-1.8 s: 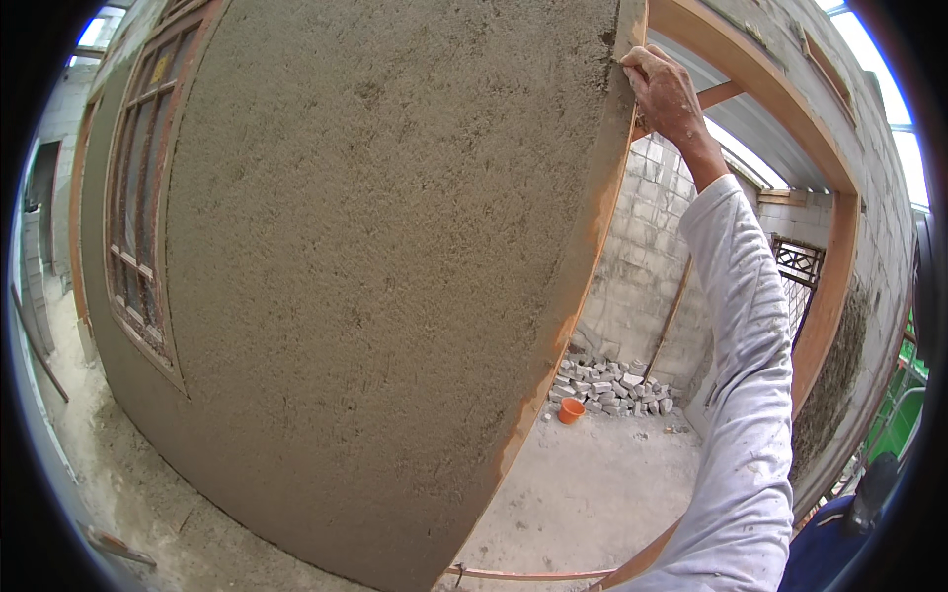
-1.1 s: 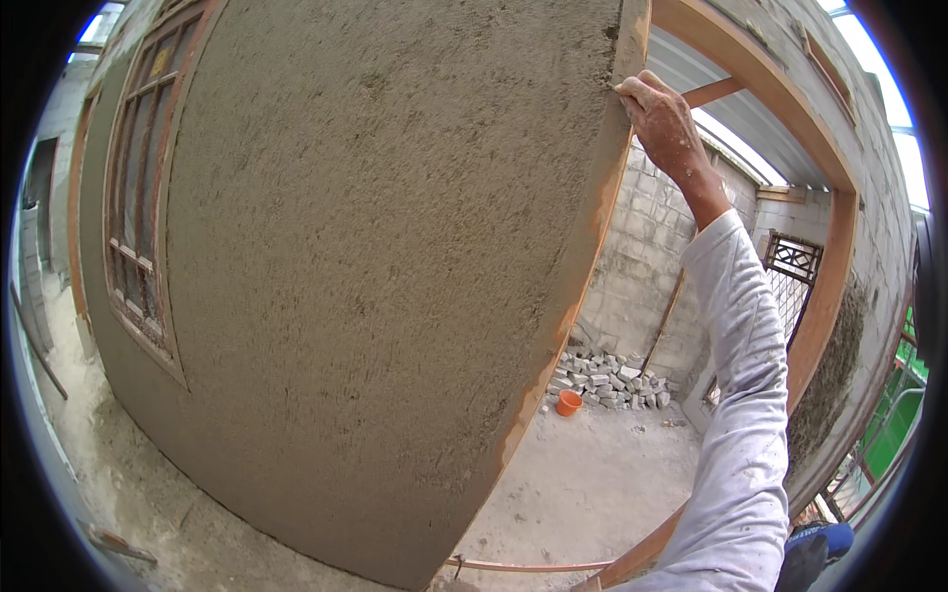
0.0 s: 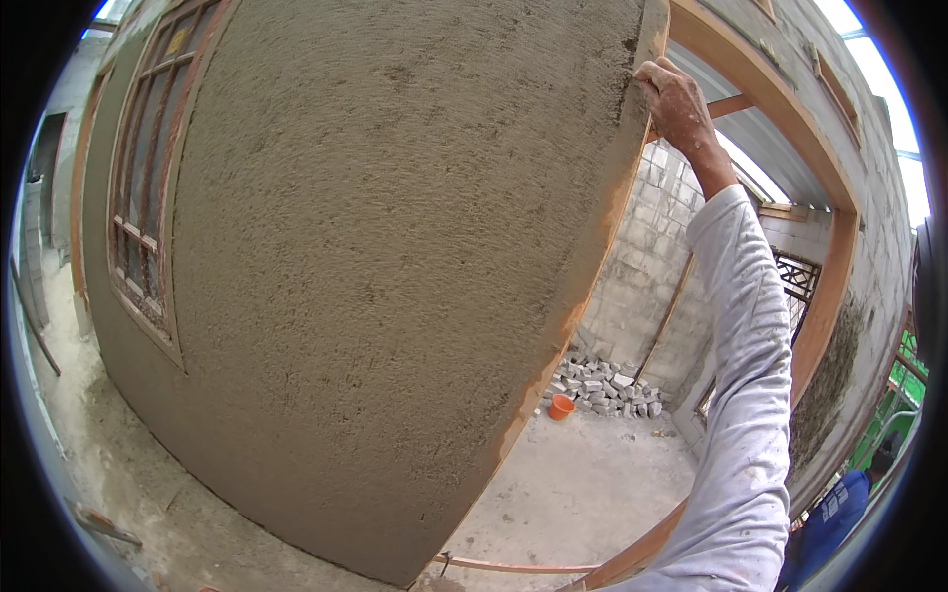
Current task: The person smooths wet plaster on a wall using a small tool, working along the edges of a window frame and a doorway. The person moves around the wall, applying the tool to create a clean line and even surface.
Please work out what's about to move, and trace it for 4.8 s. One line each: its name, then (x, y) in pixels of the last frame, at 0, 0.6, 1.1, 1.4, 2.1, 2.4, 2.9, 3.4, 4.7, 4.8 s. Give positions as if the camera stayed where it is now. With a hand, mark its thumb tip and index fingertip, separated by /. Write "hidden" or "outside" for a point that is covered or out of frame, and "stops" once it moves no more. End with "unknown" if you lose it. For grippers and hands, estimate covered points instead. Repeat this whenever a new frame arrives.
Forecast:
small thin metal scraping tool: (633, 74) (632, 87) (628, 102) (637, 77) (614, 149) (625, 119) (627, 113) (612, 147) (589, 227) (592, 221)
right hand: (642, 78)/(641, 75) (643, 84)/(642, 80) (638, 105)/(636, 102) (645, 81)/(644, 79) (625, 153)/(625, 151) (634, 124)/(635, 123) (636, 118)/(635, 114) (622, 155)/(622, 151) (602, 240)/(600, 231) (604, 235)/(604, 225)

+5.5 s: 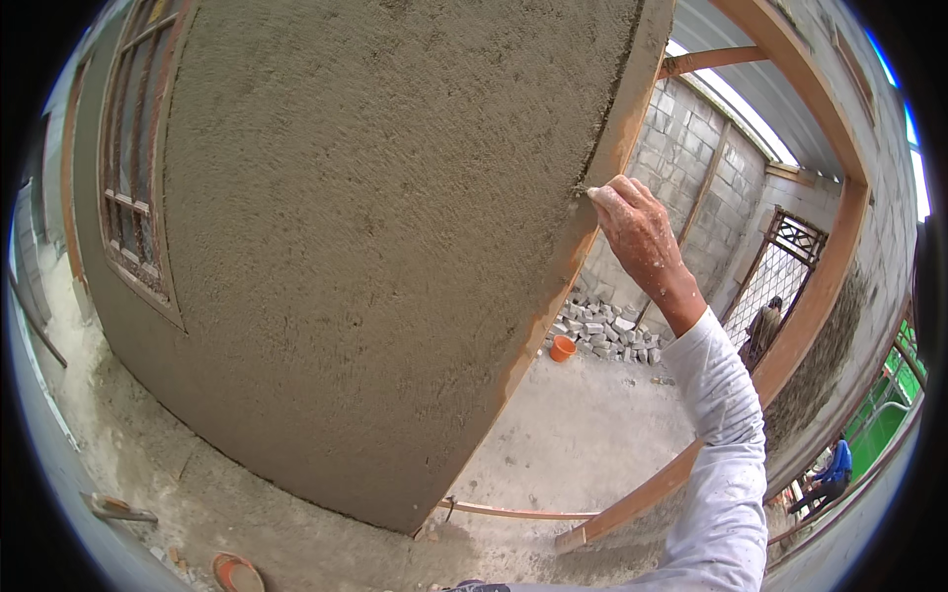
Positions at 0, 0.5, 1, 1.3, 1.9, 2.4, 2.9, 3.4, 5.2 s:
small thin metal scraping tool: (584, 191) (631, 73) (614, 112) (640, 33) (632, 52) outside (642, 32) outside outside
right hand: (599, 207)/(597, 197) (641, 78)/(640, 74) (628, 117)/(628, 111) (649, 38)/(650, 35) (646, 57)/(645, 54) outside (654, 35)/(654, 32) outside outside

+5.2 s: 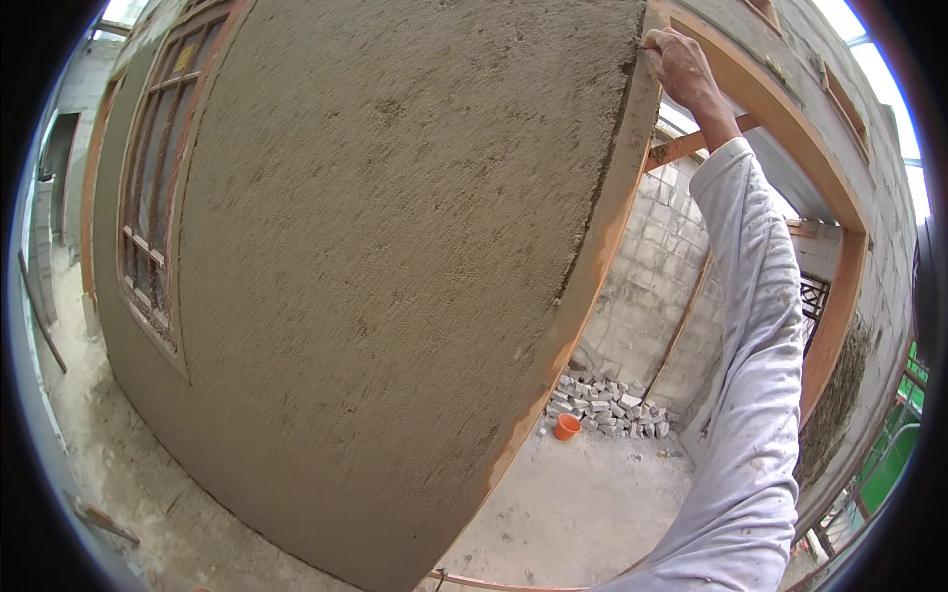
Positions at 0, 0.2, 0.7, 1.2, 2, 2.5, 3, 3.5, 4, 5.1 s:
small thin metal scraping tool: (641, 46) (639, 64) (619, 145) (585, 247) (553, 321) (566, 312) (536, 364) (572, 290) (567, 301) (537, 368)
right hand: (653, 49)/(652, 44) (647, 65)/(649, 64) (628, 150)/(630, 144) (595, 256)/(595, 251) (564, 337)/(563, 327) (574, 331)/(573, 316) (550, 384)/(544, 370) (585, 304)/(584, 296) (578, 314)/(578, 307) (548, 383)/(546, 373)

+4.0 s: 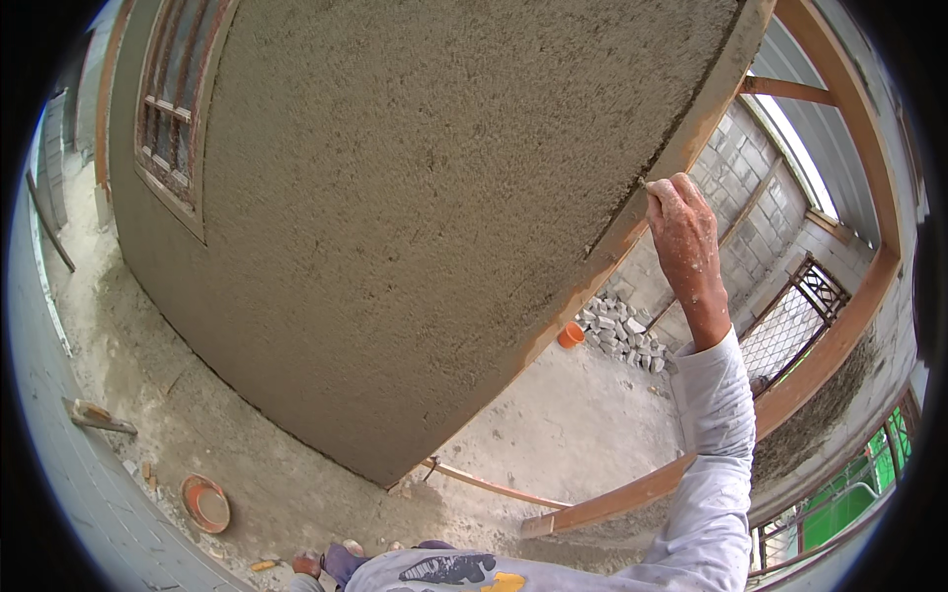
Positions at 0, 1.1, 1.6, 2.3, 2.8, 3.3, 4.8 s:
small thin metal scraping tool: (644, 184) (599, 245) (586, 271) (587, 262) (579, 273) (565, 287) (520, 351)
right hand: (652, 199)/(653, 192) (607, 265)/(607, 253) (591, 292)/(591, 279) (592, 282)/(592, 268) (589, 290)/(587, 275) (571, 306)/(570, 292) (528, 367)/(526, 354)

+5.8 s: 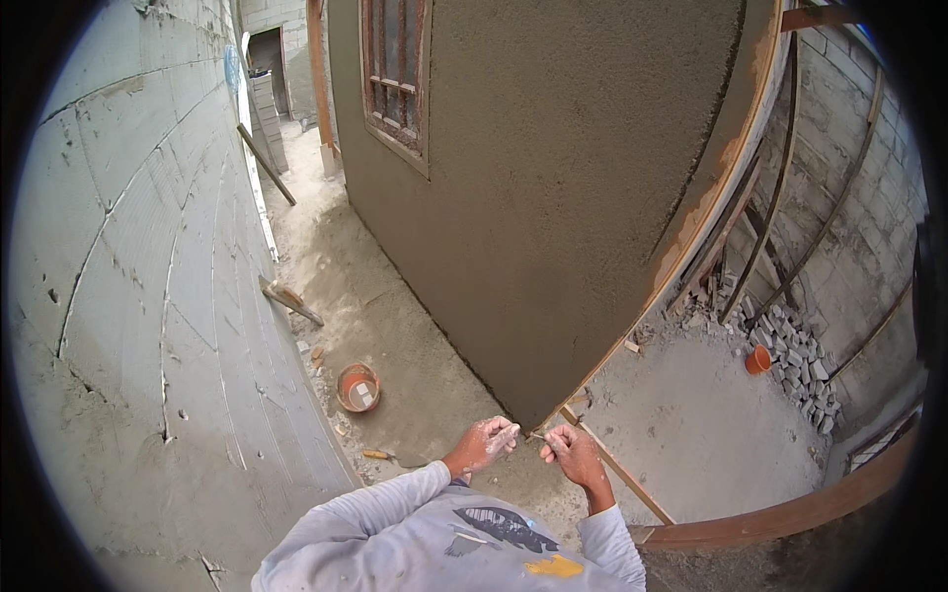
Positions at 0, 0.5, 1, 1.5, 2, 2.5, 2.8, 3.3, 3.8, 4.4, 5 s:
small thin metal scraping tool: (538, 435) (520, 438) (594, 345) (679, 265) (658, 272) (660, 274) (653, 285) (656, 287) (660, 276) (649, 290) (633, 311)
left hand: (516, 430)/(515, 435) (510, 433)/(510, 429) (464, 436)/(461, 436) (415, 462)/(409, 467) (426, 470)/(419, 470) (420, 470)/(415, 472) (417, 471)/(412, 472) (416, 457)/(411, 456) (431, 424)/(426, 417) (439, 404)/(435, 397) (442, 400)/(440, 393)
right hand: (547, 435)/(545, 443) (523, 444)/(522, 441) (596, 355)/(600, 349) (682, 277)/(684, 266) (665, 285)/(664, 270) (663, 288)/(662, 275) (658, 300)/(657, 285) (659, 300)/(657, 288) (664, 285)/(663, 278) (651, 299)/(653, 294) (635, 318)/(640, 314)

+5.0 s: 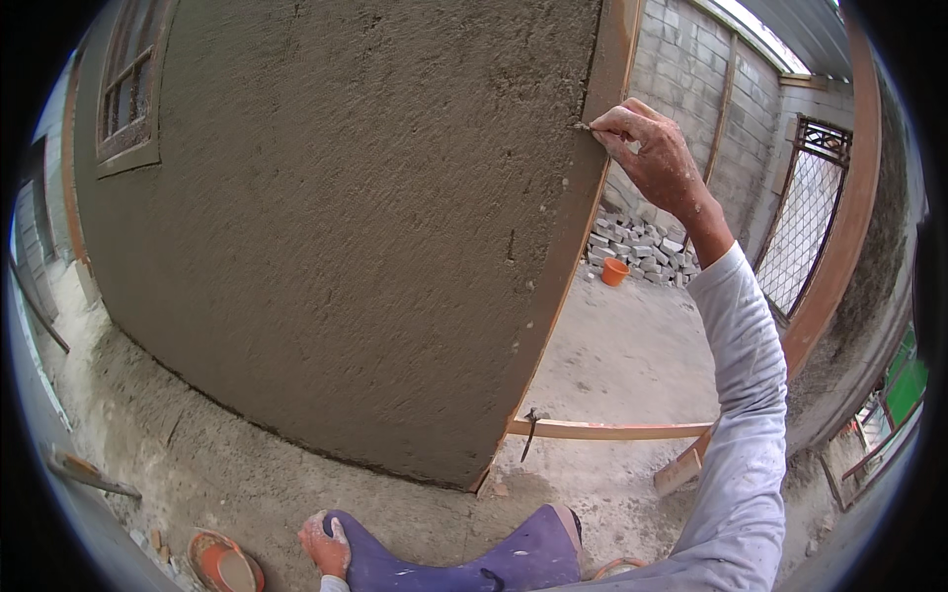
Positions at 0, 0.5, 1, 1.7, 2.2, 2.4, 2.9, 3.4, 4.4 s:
small thin metal scraping tool: (587, 127) (579, 143) (575, 167) (558, 238) (565, 251) (555, 230) (548, 268) (574, 229) (573, 192)
right hand: (599, 132)/(599, 127) (591, 150)/(589, 144) (586, 176)/(587, 170) (572, 249)/(570, 242) (579, 255)/(580, 251) (568, 238)/(572, 236) (562, 280)/(560, 273) (583, 238)/(588, 230) (584, 201)/(585, 194)

